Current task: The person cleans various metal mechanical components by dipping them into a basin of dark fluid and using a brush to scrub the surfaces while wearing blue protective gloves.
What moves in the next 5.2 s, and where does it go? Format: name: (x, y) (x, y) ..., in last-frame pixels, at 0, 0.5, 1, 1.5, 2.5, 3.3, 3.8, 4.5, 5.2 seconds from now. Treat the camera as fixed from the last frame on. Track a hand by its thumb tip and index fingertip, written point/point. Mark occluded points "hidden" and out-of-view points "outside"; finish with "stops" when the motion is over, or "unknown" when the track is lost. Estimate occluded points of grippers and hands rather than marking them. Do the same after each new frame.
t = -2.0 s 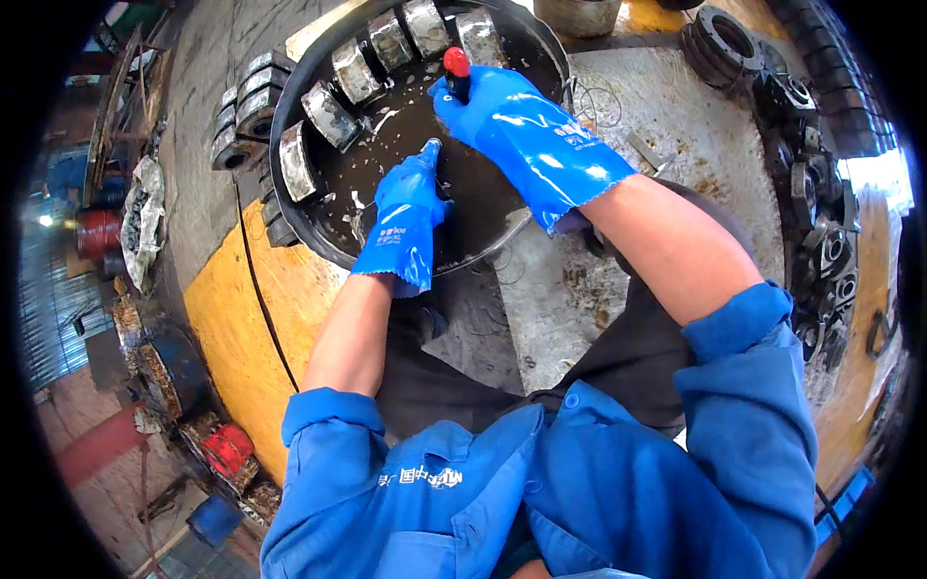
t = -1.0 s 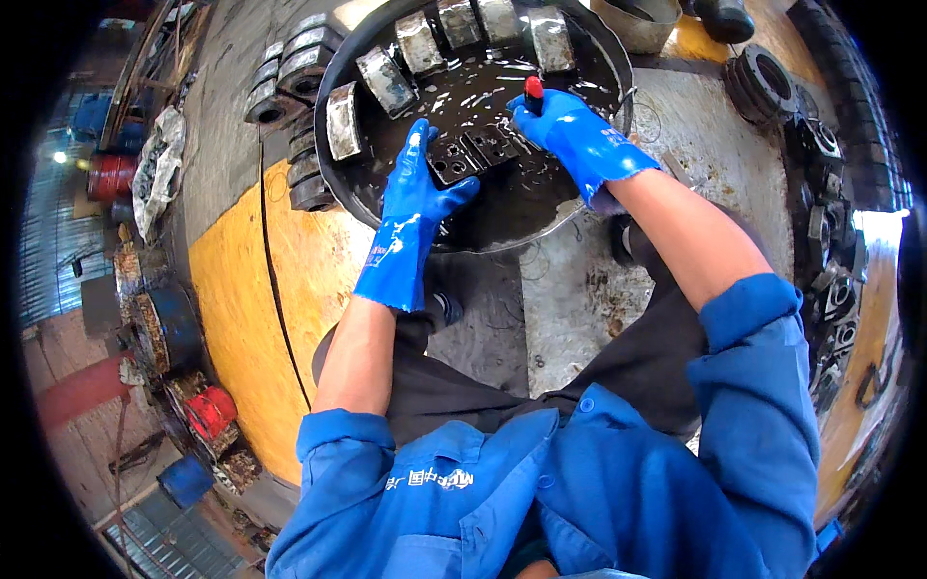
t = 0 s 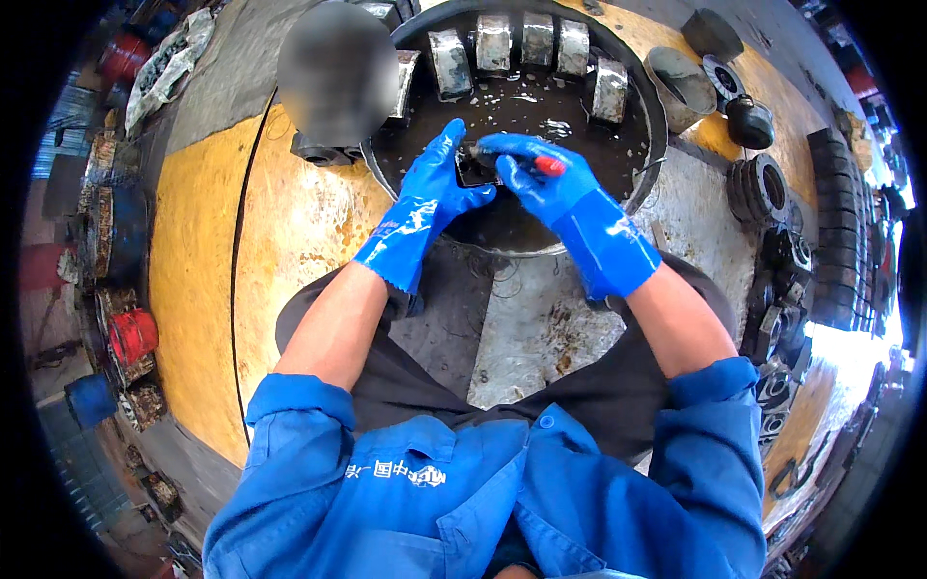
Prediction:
paintbrush with red-tipped black handle: (524, 164) (529, 152) (538, 141) (539, 154) (537, 148) (531, 187) (527, 190) (531, 171) (525, 155)
left hand: (488, 192)/(458, 125) (494, 193)/(459, 123) (501, 177)/(472, 122) (488, 193)/(458, 125) (484, 194)/(452, 130) (468, 186)/(446, 123) (467, 194)/(455, 130) (469, 193)/(456, 124) (478, 192)/(463, 115)
right hand: (504, 161)/(494, 142) (507, 150)/(500, 131) (526, 136)/(519, 119) (523, 150)/(514, 133) (530, 147)/(523, 130) (530, 188)/(506, 171) (526, 180)/(505, 168) (524, 170)/(509, 151) (505, 161)/(493, 142)

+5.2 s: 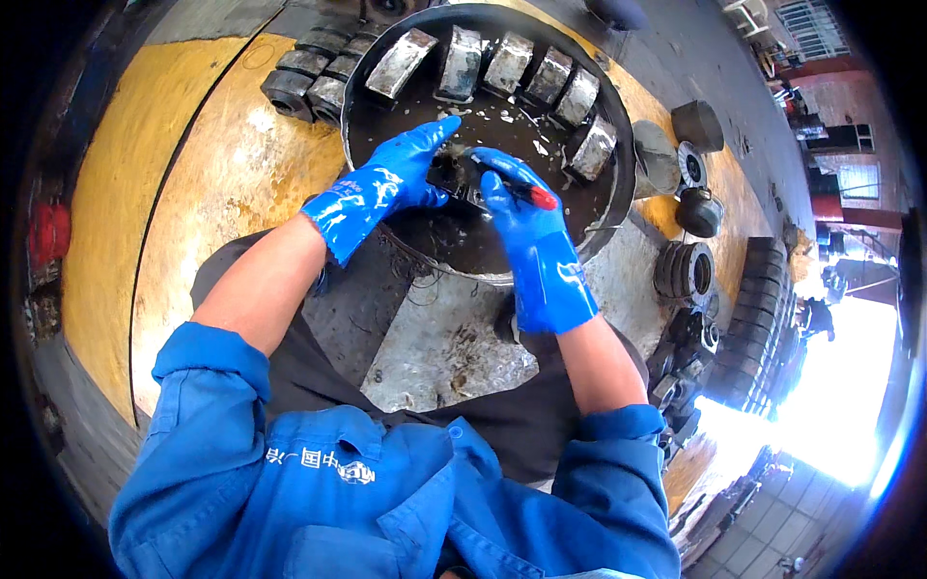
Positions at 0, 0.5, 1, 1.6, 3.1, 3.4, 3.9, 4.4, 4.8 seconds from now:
paintbrush with red-tipped black handle: (503, 182) (500, 182) (531, 182) (507, 171) (498, 195) (493, 208) (526, 177) (527, 169) (512, 165)
dark metal block with drilled holes: (458, 177) (453, 173) (454, 173) (453, 175) (439, 173) (438, 168) (441, 169) (450, 173) (445, 176)
left hand: (436, 198)/(452, 118) (432, 193)/(445, 116) (429, 194)/(438, 120) (434, 201)/(443, 126) (429, 199)/(424, 122) (424, 194)/(419, 120) (426, 193)/(420, 117) (450, 159)/(434, 135) (448, 178)/(430, 129)
right hand: (482, 181)/(478, 159) (488, 174)/(485, 152) (519, 171)/(513, 160) (489, 160)/(482, 151) (491, 192)/(489, 170) (489, 206)/(484, 179) (507, 171)/(504, 152) (517, 161)/(513, 175) (503, 155)/(492, 148)

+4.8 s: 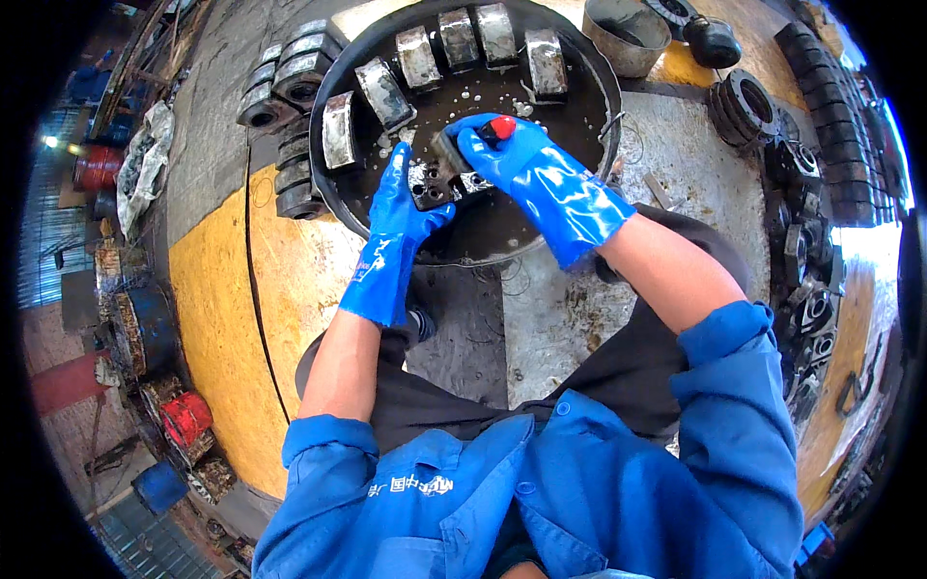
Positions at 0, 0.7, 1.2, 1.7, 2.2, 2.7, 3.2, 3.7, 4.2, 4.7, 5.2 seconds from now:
paintbrush with red-tipped black handle: (475, 140) (497, 122) (474, 196) (470, 201) (499, 158) (478, 180) (489, 169) (518, 154) (529, 165) (520, 181) (523, 181)
dark metal block with drilled holes: (448, 184) (460, 177) (450, 181) (428, 177) (443, 186) (432, 193) (435, 190) (437, 202) (438, 205) (428, 201) (436, 204)
left hand: (444, 186)/(411, 155) (456, 205)/(413, 147) (455, 208)/(412, 144) (438, 204)/(396, 151) (433, 207)/(405, 162) (417, 197)/(400, 166) (396, 166)/(403, 163) (400, 170)/(408, 170) (431, 228)/(412, 173) (411, 207)/(395, 177) (414, 193)/(405, 179)
right hand: (457, 141)/(451, 139) (478, 124)/(471, 114) (469, 195)/(446, 180) (480, 206)/(441, 194) (499, 162)/(478, 145) (485, 189)/(463, 172) (491, 171)/(474, 155) (511, 158)/(504, 143) (524, 170)/(511, 147) (531, 184)/(506, 159) (529, 181)/(504, 159)

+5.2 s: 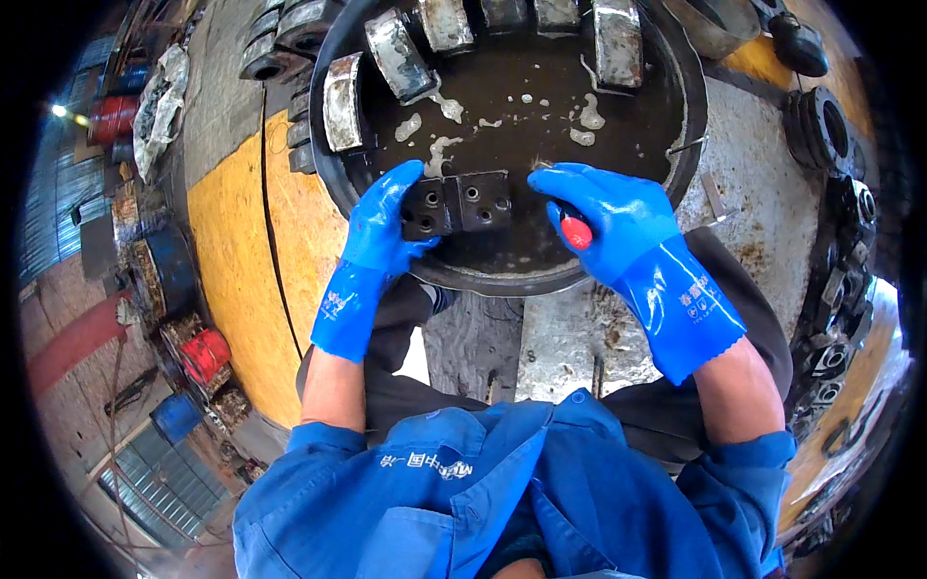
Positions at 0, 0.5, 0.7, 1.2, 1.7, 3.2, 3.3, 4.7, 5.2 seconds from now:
paintbrush with red-tipped black handle: (562, 211) (566, 218) (568, 216) (555, 204) (546, 205) (533, 209) (532, 209) (547, 207) (554, 215)
dark metal block with drilled holes: (455, 204) (475, 231) (478, 234) (459, 220) (461, 208) (460, 203) (459, 203) (458, 206) (446, 188)
left hand: (429, 192)/(421, 167) (444, 246)/(451, 192) (445, 246)/(453, 191) (430, 239)/(427, 176) (443, 231)/(425, 158) (432, 227)/(431, 155) (433, 225)/(425, 153) (442, 234)/(431, 158) (422, 220)/(413, 153)
right hand: (570, 208)/(542, 180) (572, 226)/(545, 184) (572, 217)/(545, 183) (571, 213)/(550, 177) (586, 224)/(561, 190) (577, 230)/(552, 205) (576, 230)/(552, 206) (556, 213)/(532, 184) (565, 223)/(535, 190)

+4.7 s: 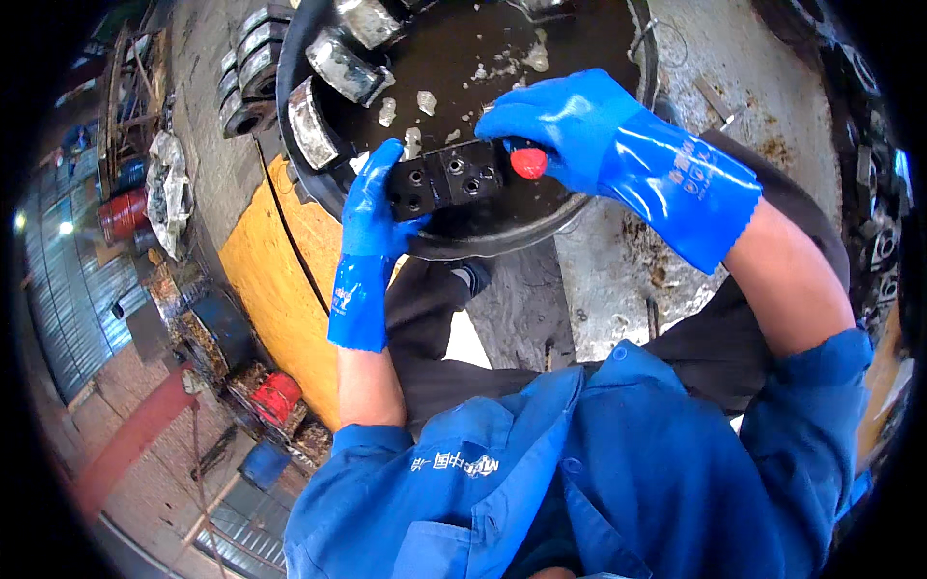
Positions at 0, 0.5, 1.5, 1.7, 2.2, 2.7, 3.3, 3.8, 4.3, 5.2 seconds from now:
paintbrush with red-tipped black handle: (516, 148) (520, 153) (438, 123) (468, 101) (412, 140) (413, 107) (439, 125) (423, 133) (465, 52) outside
dark metal block with drilled holes: (443, 179) (430, 167) (440, 159) (447, 156) (444, 155) (446, 150) (446, 153) (433, 159) (434, 155) (442, 155)
left hand: (437, 211)/(402, 144) (417, 205)/(387, 146) (418, 198)/(384, 147) (429, 190)/(384, 137) (439, 191)/(375, 133) (438, 193)/(385, 137) (435, 196)/(388, 141) (423, 201)/(382, 146) (427, 200)/(382, 144) (436, 195)/(388, 138)
right hand: (529, 152)/(490, 130) (540, 158)/(493, 135) (471, 128)/(445, 117) (492, 95)/(483, 83) (425, 144)/(413, 129) (423, 104)/(419, 101) (455, 125)/(448, 119) (423, 143)/(410, 130) (469, 56)/(464, 47) outside

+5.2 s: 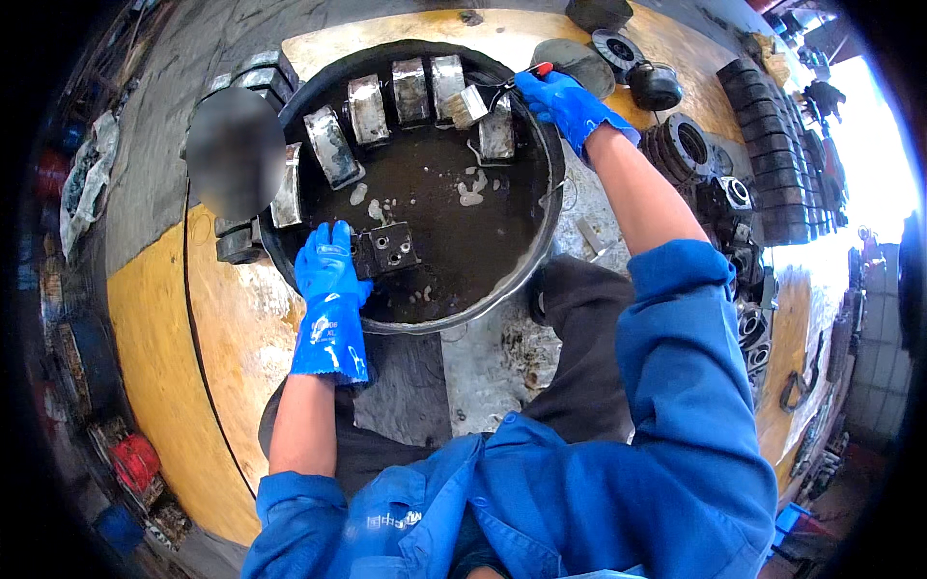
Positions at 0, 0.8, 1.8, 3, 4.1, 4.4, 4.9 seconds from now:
dark metal block with drilled holes: (378, 252) (390, 244) (385, 260) (385, 260) (381, 249) (380, 245) (375, 229)
thin bent metal hook rod: (553, 191) (550, 193) (426, 236) (426, 201) (412, 243) (412, 242) (412, 225)
left hand: (365, 284)/(341, 223) (371, 280)/(348, 219) (390, 240)/(377, 180) (384, 230)/(359, 181) (374, 275)/(349, 222) (378, 276)/(348, 225) (387, 258)/(341, 223)
right hand: (520, 78)/(520, 89) (552, 172)/(561, 186) (481, 197)/(463, 197) (460, 226)/(442, 212) (442, 250)/(441, 245) (442, 251)/(446, 253) (429, 249)/(432, 249)

